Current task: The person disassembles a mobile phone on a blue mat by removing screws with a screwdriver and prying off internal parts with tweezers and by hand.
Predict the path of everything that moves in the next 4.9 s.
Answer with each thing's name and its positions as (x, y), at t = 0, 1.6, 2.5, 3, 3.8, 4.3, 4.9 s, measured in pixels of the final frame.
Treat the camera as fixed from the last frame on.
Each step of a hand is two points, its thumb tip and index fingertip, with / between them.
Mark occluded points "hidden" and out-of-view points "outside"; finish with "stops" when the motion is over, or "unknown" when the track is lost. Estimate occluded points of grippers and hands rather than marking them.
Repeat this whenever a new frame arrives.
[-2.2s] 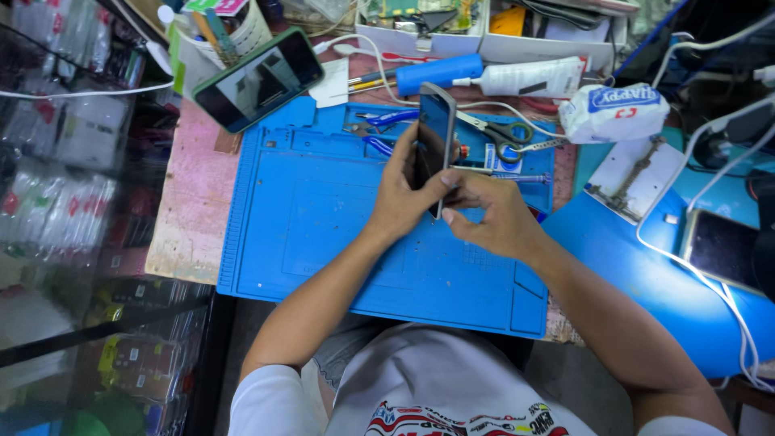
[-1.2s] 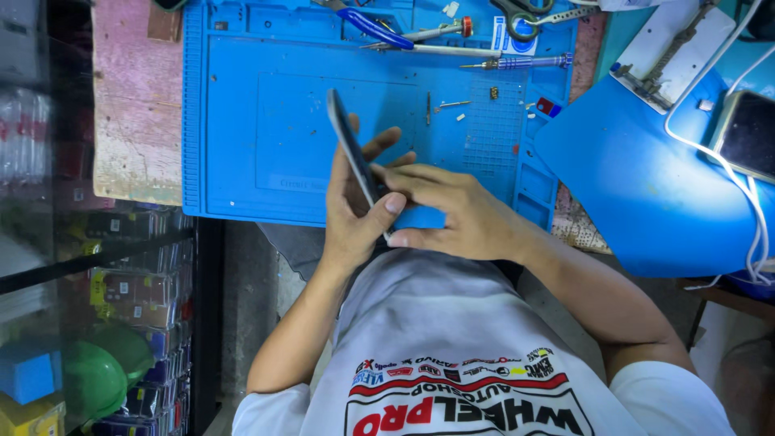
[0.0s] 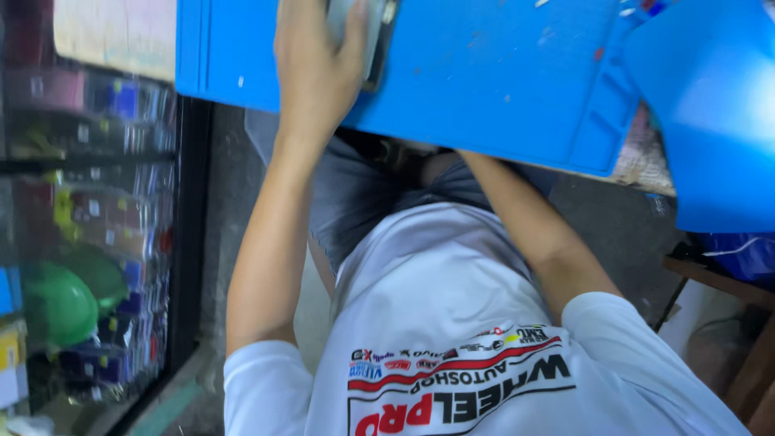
smartphone with exposed back: (363, 34) (314, 79) (325, 13) stops
blue precision screwdriver: outside outside outside outside (649, 119) (642, 104) (532, 185)
blue screwdriver end cap: outside outside hidden hidden (709, 144) (644, 175) (576, 207)
thin metal screwdriver bit: outside outside outside hidden hidden hidden (450, 44)
left hand: (362, 7)/outside (263, 66)/(291, 35) outside outside (458, 59)/(453, 33) (473, 15)/outside (480, 151)/(484, 129)
right hand: (445, 85)/(446, 77) outside outside outside (671, 125)/(669, 113) (662, 117)/(671, 103) (547, 202)/(555, 183)

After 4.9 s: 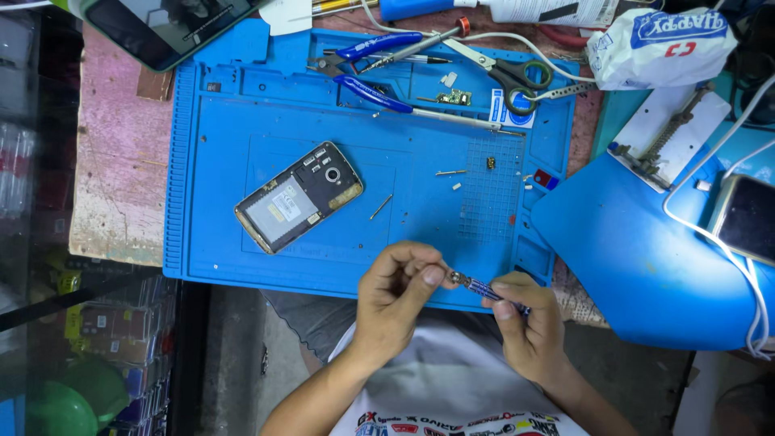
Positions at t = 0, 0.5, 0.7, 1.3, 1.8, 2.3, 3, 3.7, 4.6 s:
blue precision screwdriver: (487, 292) (490, 285) (488, 290) (501, 279) (502, 254) (498, 277) (491, 283) (484, 280) (502, 267)
blue screwdriver end cap: (526, 311) hidden hidden hidden hidden hidden hidden hidden (538, 285)
dark screwdriver bit: hidden hidden hidden hidden hidden (452, 280) (452, 283) (451, 285) (448, 255)
left hand: (434, 272)/(436, 255) (442, 271)/(441, 259) (449, 280)/(448, 270) (476, 291)/(473, 279) (457, 241)/(450, 246) (484, 272)/(471, 265) (480, 293)/(476, 280) (474, 283)/(468, 273) (475, 263)/(469, 255)
right hand: (501, 307)/(505, 290) (493, 301)/(510, 288) (496, 293)/(501, 279) (511, 276)/(508, 263) (497, 272)/(514, 261) (489, 272)/(499, 262) (485, 289)/(494, 273) (479, 291)/(485, 281) (502, 278)/(509, 256)

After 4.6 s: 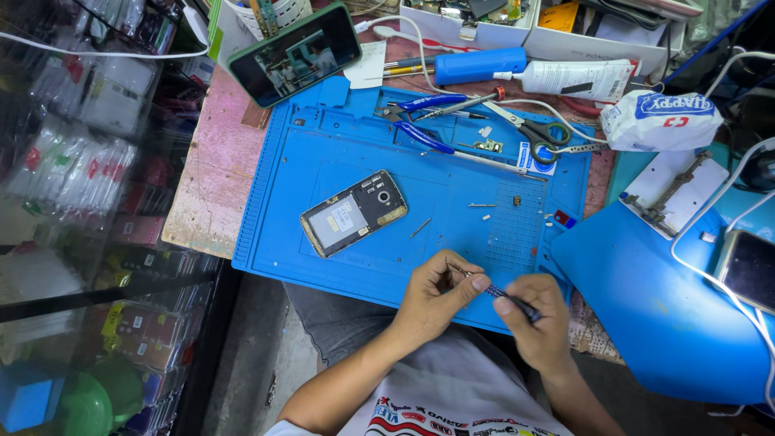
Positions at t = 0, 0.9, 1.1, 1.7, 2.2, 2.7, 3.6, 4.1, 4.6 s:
blue precision screwdriver: (503, 297) (557, 295) (549, 298) (468, 309) (461, 302) (541, 281) (529, 212) (641, 266) (610, 343)
blue screwdriver end cap: (534, 316) (558, 290) (547, 295) (465, 306) (460, 299) (369, 220) hidden hidden hidden
blue-handled cutting pliers: (418, 119) (418, 119) (418, 119) (418, 119) (418, 119) (418, 119) (424, 129) (427, 134) (439, 149)
left hand: (479, 283)/(475, 279) outside outside (474, 311)/(477, 297) (463, 299)/(469, 277) (358, 211)/(372, 216) unknown
right hand: (503, 304)/(509, 287) (573, 295)/(535, 296) (538, 300)/(529, 284) (472, 325)/(480, 319) (464, 309)/(471, 294) (528, 288)/(535, 281) (549, 195)/(551, 191) (613, 240)/(626, 243) (582, 316)/(594, 324)

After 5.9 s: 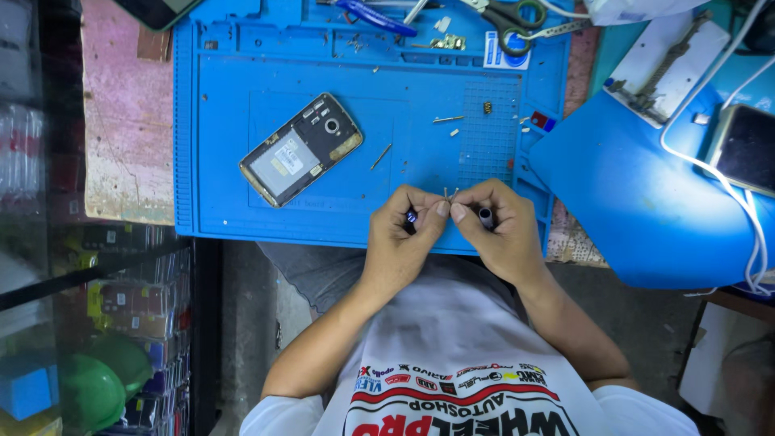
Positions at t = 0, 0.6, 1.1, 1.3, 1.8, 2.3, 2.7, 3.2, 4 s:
blue precision screwdriver: (486, 217) (511, 206) (527, 183) (522, 184) (527, 166) (587, 165) (505, 193) (508, 189) (473, 198)
blue screwdriver end cap: (411, 218) hidden hidden hidden hidden hidden hidden (418, 193) (407, 182)
thin metal screwdriver bit: (380, 157) (380, 157) (382, 151) (412, 148) hidden hidden hidden hidden hidden
left hand: (445, 205)/(443, 206) (414, 193)/(414, 168) (370, 159)/(362, 164) (402, 160)/(395, 157) (479, 172)/(460, 165) (452, 128)/(442, 121) (469, 199)/(450, 185) (459, 192)/(460, 180) (445, 167)/(446, 167)
right hand: (456, 206)/(460, 203) (477, 190)/(479, 175) (498, 178)/(502, 183) (486, 178)/(485, 174) (495, 161)/(482, 162) (551, 156)/(539, 158) (478, 184)/(475, 181) (475, 193)/(464, 201) (446, 195)/(453, 191)

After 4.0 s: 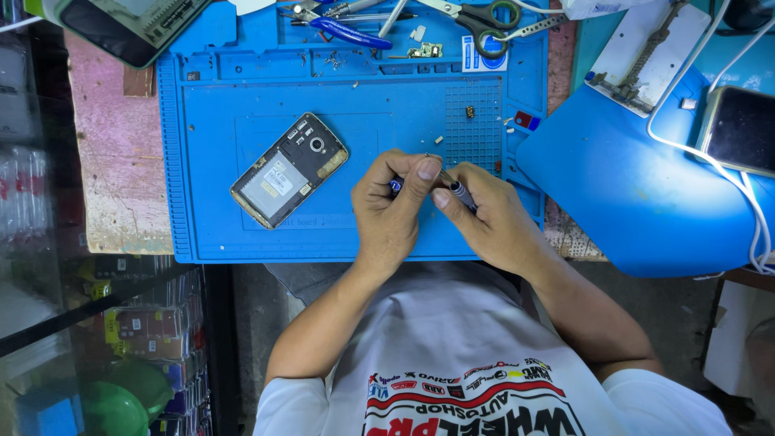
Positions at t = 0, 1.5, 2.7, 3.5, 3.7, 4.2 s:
blue precision screwdriver: (464, 196) (476, 199) (608, 173) (582, 84) (587, 110) (564, 154)
blue screwdriver end cap: (395, 185) (471, 190) (607, 173) (579, 81) (586, 104) (555, 152)
left hand: (431, 168)/(433, 168) (471, 200)/(482, 171) (463, 83)/(481, 49) (433, 114)/(434, 105) (462, 165)/(463, 157) (427, 120)/(432, 116)
right hand: (436, 195)/(444, 190) (467, 203)/(467, 199) (641, 160)/(602, 198) (557, 87)/(568, 60) (559, 109)/(561, 90) (561, 141)/(558, 137)

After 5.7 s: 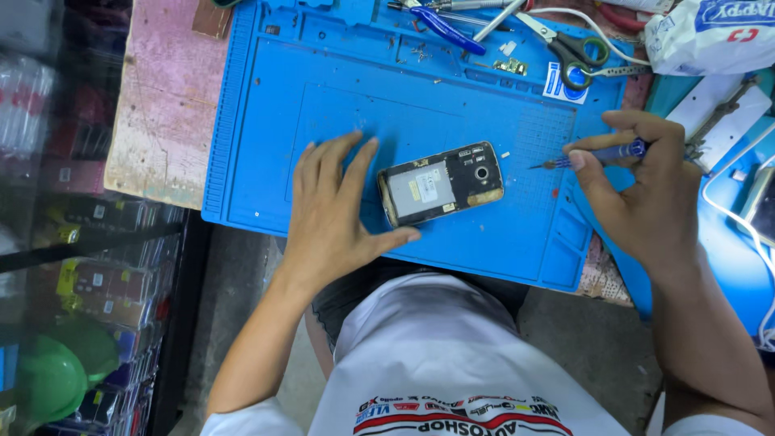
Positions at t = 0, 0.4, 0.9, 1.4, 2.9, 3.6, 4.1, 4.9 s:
smartphone with exposed back: (441, 184) (422, 121) (491, 224) (610, 218) (477, 183) (451, 185) (450, 182) (431, 183)
blue precision screwdriver: (596, 155) (589, 121) (683, 199) (662, 245) (617, 105) (440, 143) (432, 142) (407, 145)
blue screwdriver end cap: (638, 148) (646, 120) (712, 192) hidden hidden hidden (462, 137) hidden
dark screwdriver bit: (536, 167) (514, 124) hidden hidden (569, 142) hidden hidden hidden
left hand: (417, 236)/(382, 143) (392, 174)/(366, 108) (463, 266)/(432, 197) (487, 269)/(486, 174) (347, 262)/(343, 252) (428, 213)/(416, 180) (430, 212)/(417, 178) (434, 209)/(419, 179)
right hand: (578, 154)/(617, 123) (578, 133)/(619, 99) (648, 190)/(672, 184) (640, 251)/(637, 207) (546, 108)/(566, 77) (433, 153)/(448, 132) (434, 154)/(446, 137) (412, 149)/(397, 109)

